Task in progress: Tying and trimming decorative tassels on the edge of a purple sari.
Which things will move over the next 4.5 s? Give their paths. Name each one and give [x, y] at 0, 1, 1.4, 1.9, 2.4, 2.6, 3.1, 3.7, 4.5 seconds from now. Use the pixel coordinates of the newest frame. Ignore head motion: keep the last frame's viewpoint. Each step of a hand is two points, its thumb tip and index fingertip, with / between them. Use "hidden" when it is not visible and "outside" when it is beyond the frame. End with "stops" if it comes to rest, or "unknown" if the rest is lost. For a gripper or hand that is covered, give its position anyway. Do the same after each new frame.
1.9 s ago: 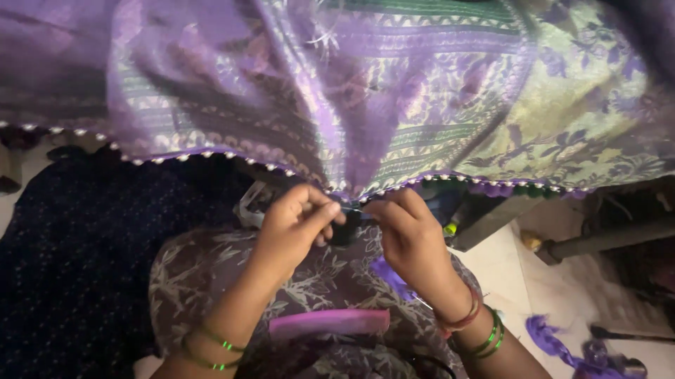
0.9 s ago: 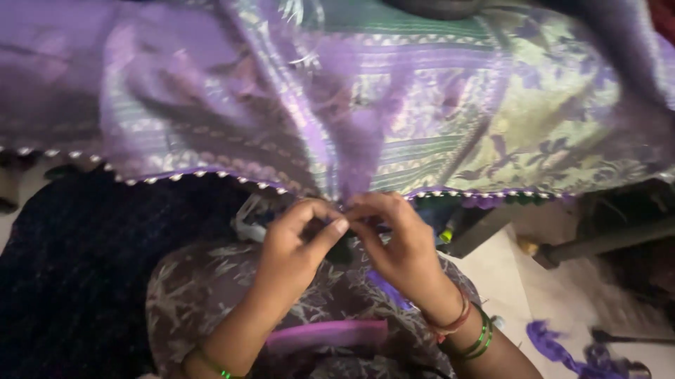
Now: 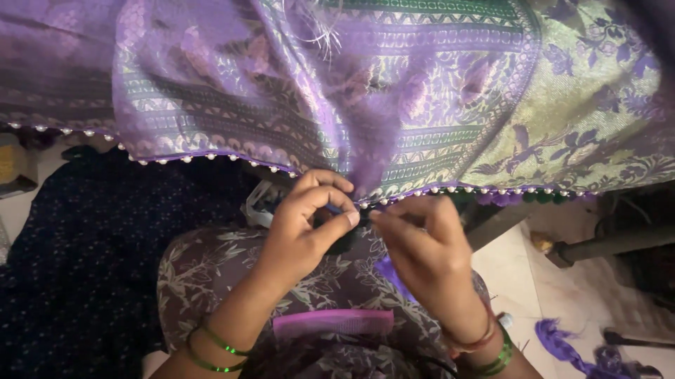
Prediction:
dark green thread bundle: [346, 234] [350, 251] [349, 235] [351, 239] [346, 241] [349, 232] [345, 237] [345, 234] [340, 228]
left hand: [355, 218]/[350, 215] [356, 234]/[351, 229] [349, 222]/[339, 222] [336, 207]/[337, 210] [338, 208]/[330, 212] [340, 215]/[332, 218] [337, 214]/[330, 218] [336, 212]/[329, 216] [332, 208]/[325, 210]
right hand: [382, 226]/[380, 214] [370, 246]/[371, 223] [384, 225]/[387, 222] [378, 226]/[380, 225] [388, 226]/[389, 223] [403, 223]/[399, 208] [371, 237]/[379, 223] [388, 231]/[391, 228] [390, 227]/[399, 205]

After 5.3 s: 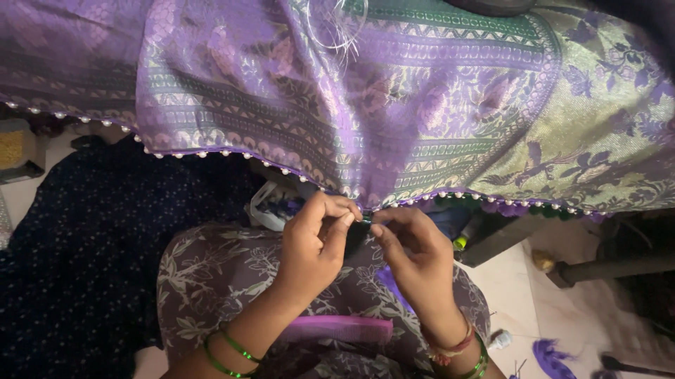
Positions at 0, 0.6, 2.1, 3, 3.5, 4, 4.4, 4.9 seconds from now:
large metal scissors with dark handles: hidden hidden hidden outside [416, 292] [415, 278] [411, 287] [432, 287]
dark green thread bundle: [358, 236] [358, 233] [374, 232] [364, 221] [361, 235] [352, 244] [357, 230] [362, 219]
left hand: [350, 214]/[343, 216] [349, 212]/[342, 214] [362, 241]/[361, 235] [355, 219]/[349, 218] [345, 214]/[342, 215] [339, 219]/[335, 220] [343, 207]/[341, 211] [366, 202]/[368, 194]
right hand: [377, 229]/[381, 217] [384, 232]/[378, 221] [408, 296]/[402, 281] outside [449, 360]/[446, 348] [440, 347]/[443, 333] [435, 345]/[445, 339] [447, 348]/[464, 338]

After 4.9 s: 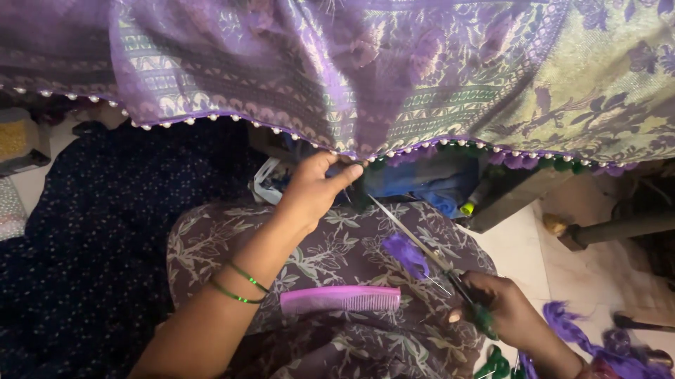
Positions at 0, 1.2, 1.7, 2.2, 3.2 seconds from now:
large metal scissors with dark handles: [435, 259] [438, 214] [412, 193] [405, 193] hidden
dark green thread bundle: [358, 192] [354, 187] [355, 194] [357, 196] [308, 265]
left hand: [361, 173]/[364, 166] [355, 182]/[363, 180] [357, 188]/[365, 186] [356, 188]/[366, 188] [280, 275]/[292, 280]
right hand: [451, 319]/[468, 308] [461, 271]/[470, 232] [448, 238]/[457, 208] [429, 239]/[441, 205] [426, 308]/[411, 303]

